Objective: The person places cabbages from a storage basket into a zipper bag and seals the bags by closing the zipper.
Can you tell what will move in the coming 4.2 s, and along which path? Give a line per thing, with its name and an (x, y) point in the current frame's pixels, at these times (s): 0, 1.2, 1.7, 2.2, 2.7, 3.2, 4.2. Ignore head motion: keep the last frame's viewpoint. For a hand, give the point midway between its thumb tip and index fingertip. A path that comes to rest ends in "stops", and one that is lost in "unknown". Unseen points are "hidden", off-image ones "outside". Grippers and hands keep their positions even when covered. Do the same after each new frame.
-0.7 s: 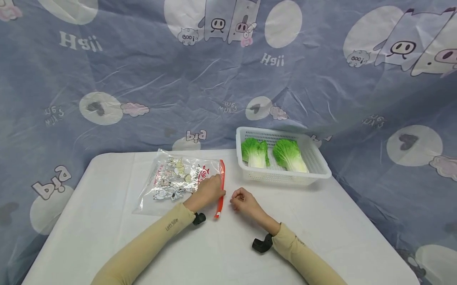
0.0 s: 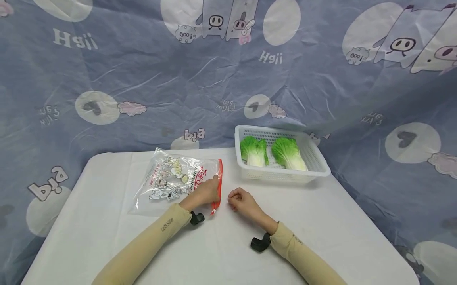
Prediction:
clear plastic bag with red zipper: (179, 182) (166, 178) (169, 173) (168, 177) (163, 180) (162, 182) (161, 183)
left hand: (222, 191) (202, 168) (185, 154) (189, 160) (194, 164) (197, 167) (198, 168)
right hand: (234, 199) (216, 176) (219, 178) (217, 180) (222, 176) (255, 150) (259, 155)

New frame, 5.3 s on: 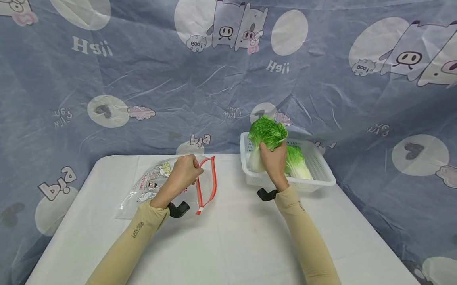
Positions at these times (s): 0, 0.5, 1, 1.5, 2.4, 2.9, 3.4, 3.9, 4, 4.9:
green and white napa cabbage: (264, 142) (247, 156) (221, 171) (214, 181) (212, 187) (206, 188) (197, 185) (201, 187) stops
left hand: (204, 170) (204, 170) (205, 168) (204, 172) (215, 174) (217, 177) (222, 184) (218, 177) (217, 176) (214, 173)
right hand: (273, 140) (252, 157) (228, 173) (219, 184) (211, 183) (205, 188) (210, 193) (211, 193) (213, 194) (226, 185)

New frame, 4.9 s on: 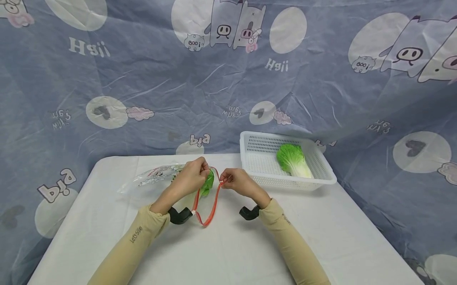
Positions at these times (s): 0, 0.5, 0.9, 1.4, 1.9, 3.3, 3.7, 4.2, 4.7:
clear plastic bag with red zipper: (171, 189) (177, 189) (182, 188) (188, 182) (197, 178) (198, 156) (194, 158) (190, 170) (195, 181)
green and white napa cabbage: (200, 188) (202, 185) (204, 184) (205, 179) (204, 180) (202, 167) (195, 171) (189, 183) (195, 192)
left hand: (213, 173) (208, 167) (211, 178) (201, 200) (198, 181) (157, 130) (153, 129) (167, 162) (208, 167)
right hand: (226, 185) (225, 178) (230, 172) (233, 168) (238, 163) (249, 136) (245, 136) (234, 139) (237, 148)

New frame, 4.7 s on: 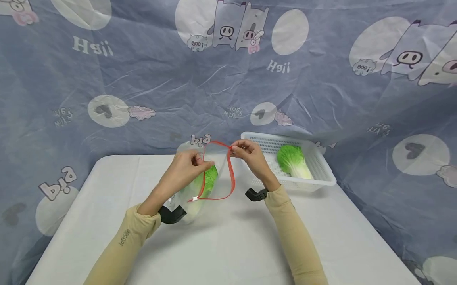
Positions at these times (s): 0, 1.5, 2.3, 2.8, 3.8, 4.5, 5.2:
clear plastic bag with red zipper: (197, 180) (206, 201) (206, 200) (206, 198) (205, 197) (198, 196) (199, 197)
green and white napa cabbage: (197, 192) (204, 203) (204, 203) (203, 202) (202, 201) (198, 200) (196, 198)
green and white napa cabbage: (293, 162) (292, 160) (298, 148) (294, 141) (247, 192) (238, 201) (225, 201)
left hand: (210, 166) (239, 191) (237, 187) (236, 184) (235, 180) (237, 181) (240, 186)
right hand: (238, 148) (302, 167) (306, 152) (300, 145) (252, 195) (239, 203) (230, 197)

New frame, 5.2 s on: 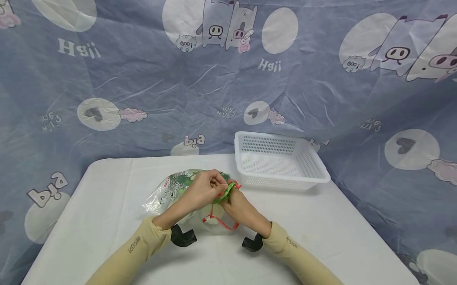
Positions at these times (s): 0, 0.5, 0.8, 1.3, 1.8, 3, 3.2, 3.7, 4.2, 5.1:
clear plastic bag with red zipper: (190, 199) (187, 199) (187, 199) (187, 198) (196, 196) (214, 183) (213, 178) (207, 166) (198, 173) (194, 185)
green and white napa cabbage: (187, 199) (186, 202) (185, 202) (185, 201) (183, 200) (204, 195) (205, 191) (202, 184) (192, 194) (182, 200)
green and white napa cabbage: (217, 202) (214, 200) (213, 199) (213, 199) (209, 195) (221, 179) (220, 175) (213, 162) (205, 168) (205, 183)
left hand: (231, 187) (224, 176) (223, 176) (222, 177) (212, 167) (213, 194) (208, 187) (181, 153) (172, 139) (206, 156)
right hand: (223, 197) (225, 201) (243, 192) (239, 190) (235, 190) (244, 160) (246, 158) (250, 154) (247, 157) (209, 155)

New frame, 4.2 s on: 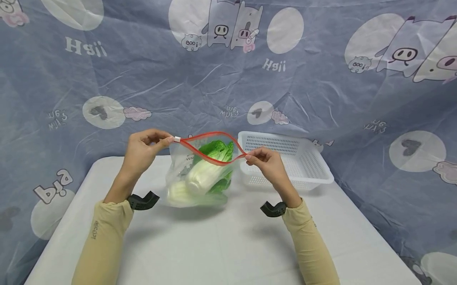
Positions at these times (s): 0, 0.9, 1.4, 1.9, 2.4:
clear plastic bag with red zipper: (203, 172) (199, 184) (198, 184) (195, 182) (186, 174)
green and white napa cabbage: (196, 193) (187, 199) (187, 200) (193, 207) (181, 198)
green and white napa cabbage: (210, 167) (211, 182) (208, 182) (211, 177) (199, 168)
left hand: (177, 138) (211, 156) (205, 151) (184, 140) (157, 128)
right hand: (252, 157) (214, 155) (214, 160) (222, 161) (235, 160)

